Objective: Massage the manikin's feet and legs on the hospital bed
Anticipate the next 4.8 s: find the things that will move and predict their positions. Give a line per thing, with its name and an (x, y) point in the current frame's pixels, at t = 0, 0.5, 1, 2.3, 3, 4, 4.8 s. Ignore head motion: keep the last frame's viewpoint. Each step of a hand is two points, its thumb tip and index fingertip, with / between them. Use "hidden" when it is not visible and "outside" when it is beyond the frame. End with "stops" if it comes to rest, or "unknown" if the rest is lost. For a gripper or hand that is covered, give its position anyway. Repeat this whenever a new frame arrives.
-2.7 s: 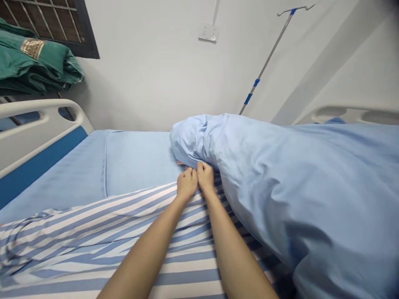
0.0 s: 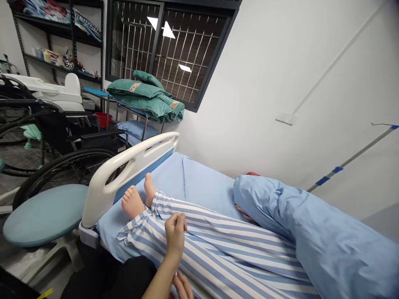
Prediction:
left hand: (183, 213)/(183, 227) (173, 213)/(172, 226) (170, 210)/(167, 219) (174, 205)/(172, 214) (172, 212)/(172, 219) (177, 214)/(177, 219) (181, 219)/(179, 224)

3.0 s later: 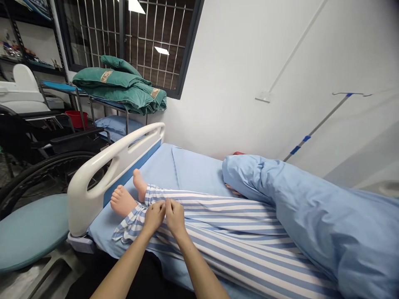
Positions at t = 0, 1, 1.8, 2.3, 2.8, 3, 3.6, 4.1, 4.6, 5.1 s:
left hand: (165, 204)/(167, 210) (171, 204)/(172, 209) (175, 208)/(174, 214) (185, 207)/(184, 216) (184, 211)/(185, 219) (186, 213)/(186, 220) (204, 208)/(202, 221) (200, 216)/(200, 225) (202, 219)/(201, 228) (220, 216)/(218, 229)
right hand: (168, 201)/(164, 211) (176, 202)/(171, 212) (183, 209)/(177, 219) (192, 206)/(188, 217) (193, 207)/(191, 219) (199, 212)/(197, 225) (205, 214)/(202, 225) (206, 214)/(205, 225) (215, 220)/(213, 232) (215, 220)/(211, 228)

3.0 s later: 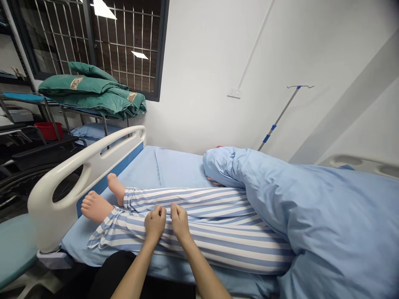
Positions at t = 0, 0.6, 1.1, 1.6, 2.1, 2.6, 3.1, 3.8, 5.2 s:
left hand: (162, 209)/(163, 216) (175, 200)/(174, 212) (175, 209)/(176, 217) (177, 212)/(178, 220) (191, 205)/(190, 217) (186, 211)/(188, 219) (189, 215)/(190, 222) (202, 218)/(201, 221) (212, 219)/(210, 229)
right hand: (172, 204)/(171, 217) (179, 206)/(177, 217) (179, 205)/(179, 217) (188, 210)/(187, 222) (189, 210)/(186, 218) (192, 207)/(191, 218) (201, 213)/(201, 225) (210, 211)/(209, 223) (220, 216)/(216, 227)

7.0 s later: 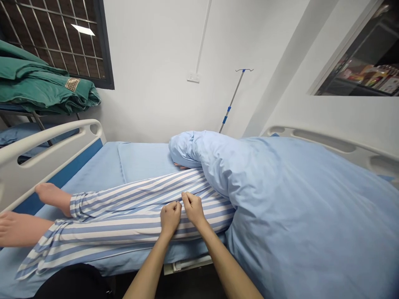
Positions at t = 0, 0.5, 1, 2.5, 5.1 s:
left hand: (178, 203)/(178, 215) (182, 202)/(181, 211) (190, 199)/(190, 208) (197, 197)/(197, 202) (80, 218)/(85, 219)
right hand: (183, 195)/(186, 206) (189, 197)/(187, 207) (195, 196)/(195, 206) (202, 193)/(201, 203) (207, 196)/(208, 203)

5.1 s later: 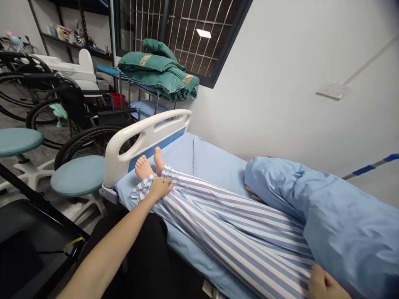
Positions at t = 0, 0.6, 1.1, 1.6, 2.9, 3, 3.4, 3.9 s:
left hand: (169, 183)/(170, 185) (169, 183)/(170, 185) (171, 182)/(171, 183) (176, 179)/(176, 186) (180, 173)/(180, 183) (181, 177)/(182, 186) (181, 181)/(182, 186) (181, 183)/(182, 186)
right hand: (313, 268)/(313, 279) (173, 176)/(175, 188) (174, 179)/(169, 187) (180, 178)/(174, 186) (185, 179)/(179, 188) (185, 179)/(179, 187) (185, 177)/(181, 186) (186, 180)/(181, 189)

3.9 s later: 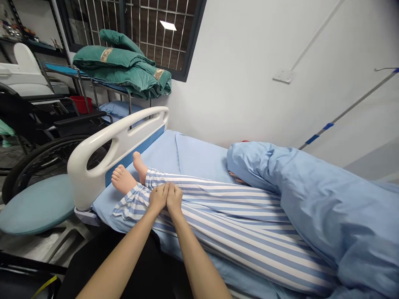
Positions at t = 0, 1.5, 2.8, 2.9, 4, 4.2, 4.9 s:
left hand: (169, 185)/(170, 188) (180, 185)/(181, 193) (187, 193)/(186, 201) (190, 189)/(189, 199) (197, 200)/(196, 204) (198, 199)/(196, 204) (206, 198)/(206, 206)
right hand: (172, 182)/(169, 192) (184, 186)/(178, 195) (194, 193)/(190, 202) (196, 192)/(192, 202) (207, 196)/(205, 208) (206, 197)/(205, 208) (213, 197)/(209, 207)

